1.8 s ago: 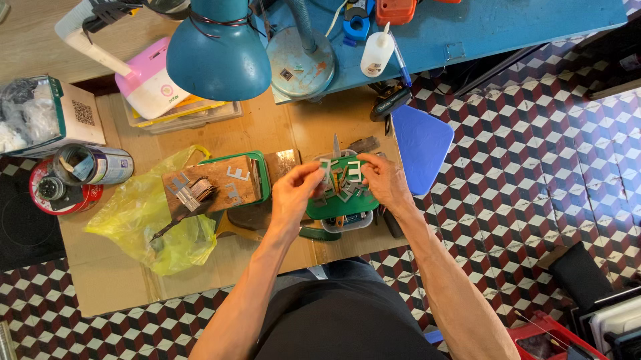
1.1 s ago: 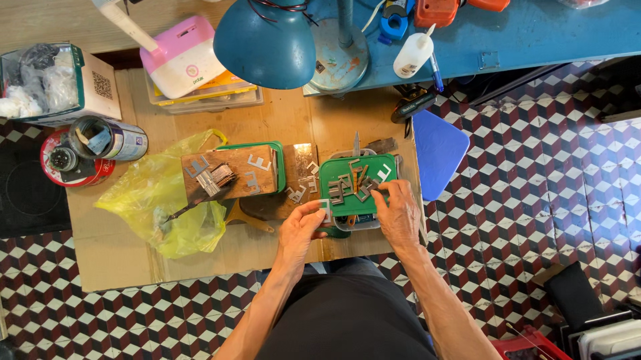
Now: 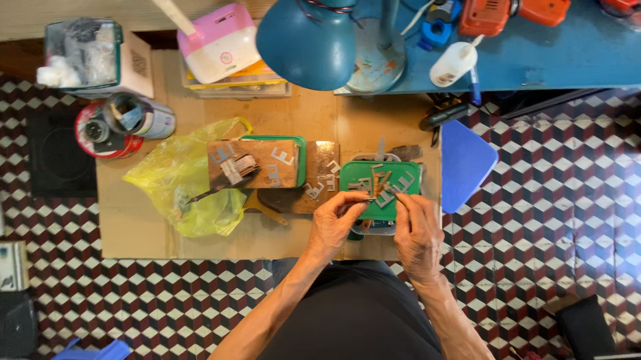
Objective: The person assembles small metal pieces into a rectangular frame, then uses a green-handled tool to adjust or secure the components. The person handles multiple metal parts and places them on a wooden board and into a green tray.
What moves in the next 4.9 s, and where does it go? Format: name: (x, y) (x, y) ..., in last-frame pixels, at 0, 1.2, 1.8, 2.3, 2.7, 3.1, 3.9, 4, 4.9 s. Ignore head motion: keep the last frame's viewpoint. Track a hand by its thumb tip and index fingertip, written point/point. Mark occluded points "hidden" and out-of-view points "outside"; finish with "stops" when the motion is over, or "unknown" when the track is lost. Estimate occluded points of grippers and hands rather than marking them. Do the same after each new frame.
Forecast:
E-shaped metal lamination: (369, 198) (280, 115) (296, 107) (294, 104) (288, 104) hidden hidden hidden (263, 152)
E-shaped metal lamination: (224, 152) (224, 152) (224, 152) (224, 152) (224, 152) (224, 152) (224, 152) (224, 152) (212, 137)
left hand: (364, 207)/(367, 198) (276, 124)/(278, 116) (289, 115)/(295, 106) (290, 115)/(295, 103) (285, 118)/(292, 103) (245, 100)/(255, 89) (160, 140)/(162, 126) (169, 145)/(174, 133) (210, 154)/(214, 160)
right hand: (401, 206)/(402, 195) (355, 184)/(351, 177) (296, 116)/(304, 106) (294, 120)/(298, 105) (290, 122)/(294, 103) (310, 155)/(311, 154) (364, 192)/(369, 182) (326, 183)/(330, 174) (274, 161)/(275, 155)

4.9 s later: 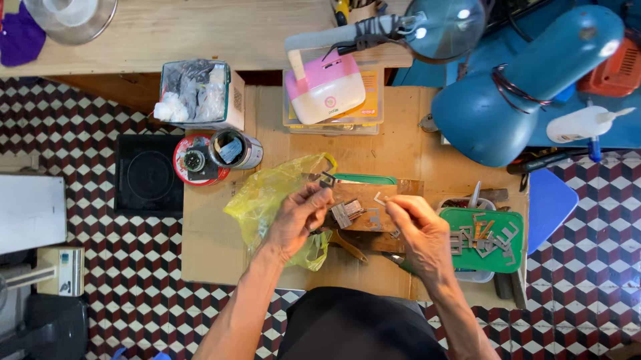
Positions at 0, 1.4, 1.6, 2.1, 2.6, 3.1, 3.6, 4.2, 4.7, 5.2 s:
small transformer with laminated core and cord: (347, 212) (347, 212) (347, 212) (347, 212) (342, 209) (342, 205) (364, 210) (368, 212) (372, 213) (376, 214)
E-shaped metal lamination: (380, 198) (440, 175) (435, 176) (406, 209) (380, 209) (377, 209) (374, 215) (376, 219) (377, 222) (385, 224)
E-shaped metal lamination: (327, 180) (437, 175) (432, 176) hidden hidden hidden hidden hidden hidden hidden
left hand: (325, 197)/(325, 201) (431, 189)/(430, 179) (428, 187)/(428, 179) (388, 239)/(378, 212) (345, 225)/(332, 191) (351, 220)/(340, 198) (369, 230)/(369, 214) (374, 233)/(372, 215) (379, 234)/(375, 214) (386, 239)/(375, 207)
right hand: (393, 208)/(390, 202) (440, 186)/(448, 176) (441, 188)/(444, 176) (414, 217)/(417, 209) (383, 218)/(384, 208) (382, 222)/(381, 209) (382, 225)/(382, 211) (384, 228)/(384, 217) (384, 230)/(386, 220) (396, 236)/(392, 222)

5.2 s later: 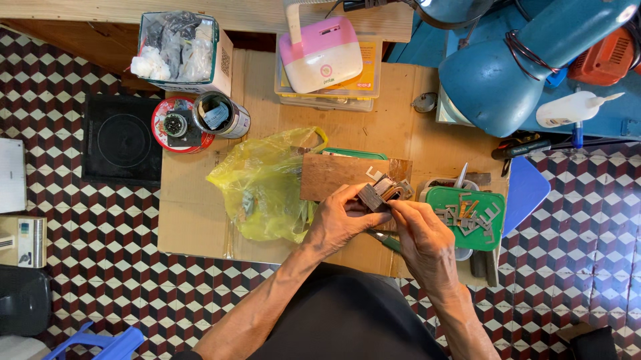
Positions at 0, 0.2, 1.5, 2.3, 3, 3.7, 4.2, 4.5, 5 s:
small transformer with laminated core and cord: (378, 193) (383, 190) (382, 190) (393, 197) (387, 198) (373, 204) (375, 193) (381, 192) (393, 201)
E-shaped metal lamination: (387, 203) (394, 199) (393, 195) (406, 206) hidden hidden hidden hidden hidden
left hand: (385, 219)/(376, 187) (391, 216)/(380, 184) (373, 203)/(383, 191) (392, 216)/(394, 193) (373, 195)/(392, 200) (357, 214)/(375, 203) (353, 193)/(384, 195) (358, 193)/(387, 195) (388, 217)/(392, 202)
right hand: (396, 216)/(395, 201) (402, 214)/(400, 199) (400, 207)/(404, 193) (418, 222)/(417, 206) (416, 210)/(406, 194) (412, 227)/(407, 216) (412, 213)/(404, 200) (417, 212)/(410, 200) (410, 223)/(413, 211)

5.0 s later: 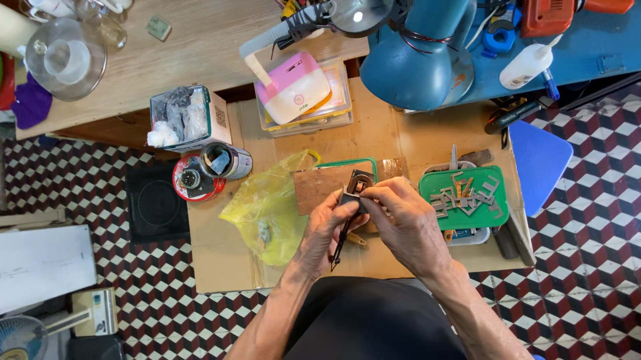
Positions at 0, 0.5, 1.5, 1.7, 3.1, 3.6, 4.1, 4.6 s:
small transformer with laminated core and cord: (356, 190) (342, 194) (290, 200) (290, 201) (304, 203) stops
E-shaped metal lamination: (360, 175) (360, 175) (360, 175) (324, 184) (322, 177) stops
E-shaped metal lamination: hidden hidden (350, 188) (350, 188) (350, 188) (350, 188) (350, 188) (378, 176)
left hand: (350, 205)/(359, 192) (335, 207)/(342, 195) (287, 205)/(290, 203) (287, 207)/(289, 207) (304, 208)/(306, 203) stops
right hand: (365, 204)/(364, 192) (359, 212)/(361, 203) (362, 190)/(362, 189) (334, 179)/(336, 175) (394, 170)/(385, 162) (375, 187)/(377, 181) (355, 200)/(375, 180) (378, 181)/(382, 179)

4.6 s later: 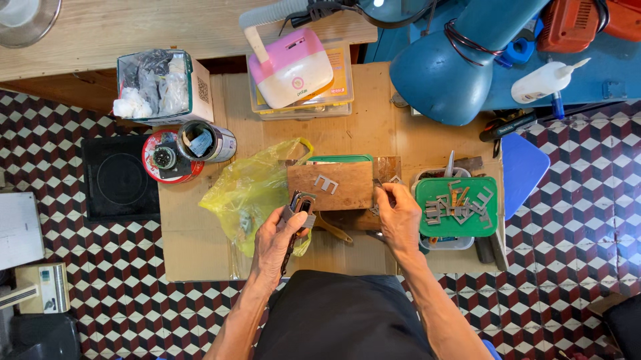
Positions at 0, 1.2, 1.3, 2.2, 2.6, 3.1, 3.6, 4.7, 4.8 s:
small transformer with laminated core and cord: (299, 210) (310, 204) (311, 205) (344, 198) (352, 199) (364, 201) (362, 196) (304, 199) (315, 197)
E-shaped metal lamination: (325, 184) (325, 184) (325, 184) (325, 184) (325, 184) (325, 184) (325, 184) (329, 184) (340, 185)
E-shaped metal lamination: (379, 185) (350, 184) (349, 185) (348, 203) (351, 206) (369, 211) hidden hidden hidden
left hand: (301, 216)/(302, 209) (312, 210)/(311, 204) (314, 211)/(314, 206) (345, 212)/(346, 194) (348, 217)/(347, 195) (369, 225)/(360, 194) (354, 202)/(361, 194) (316, 214)/(299, 189) (327, 211)/(309, 183)
right hand: (377, 190)/(381, 188) (350, 191)/(357, 189) (351, 191)/(356, 188) (357, 210)/(354, 201) (361, 215)/(356, 203) (382, 221)/(376, 207) (375, 228)/(366, 199) (333, 188)/(337, 175) (341, 194)/(346, 180)

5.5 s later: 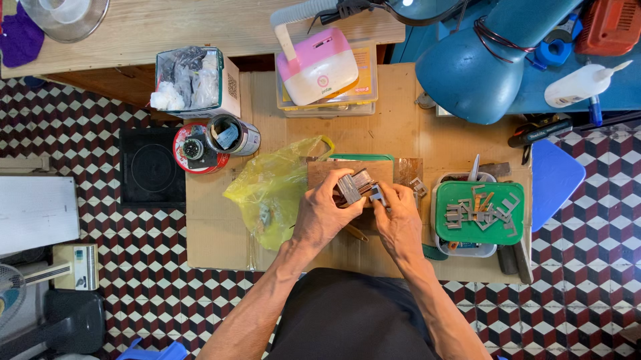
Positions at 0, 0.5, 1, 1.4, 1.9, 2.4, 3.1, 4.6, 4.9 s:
small transformer with laminated core and cord: (354, 186) (355, 185) (357, 186) (356, 187) (335, 189) (328, 184) (342, 178) (347, 183) (347, 183)
E-shaped metal lamination: hidden hidden hidden hidden hidden hidden (456, 213) (402, 247) (395, 217)
green-handled knife: (433, 252) (433, 252) (433, 252) (433, 252) (433, 252) (431, 247) (425, 245) (425, 245) (415, 246)
left hand: (363, 200)/(351, 174) (363, 199)/(351, 171) (365, 202)/(351, 171) (362, 202)/(350, 173) (346, 200)/(332, 177) (339, 195)/(324, 173) (351, 191)/(338, 168) (395, 233)/(396, 221) (393, 226)/(396, 210)
right hand: (378, 201)/(382, 184) (369, 209)/(370, 190) (371, 212)/(366, 193) (370, 216)/(364, 193) (374, 222)/(372, 201) (408, 239)/(404, 246) (449, 221)/(466, 218) (398, 258)/(412, 249) (412, 257)/(417, 240)

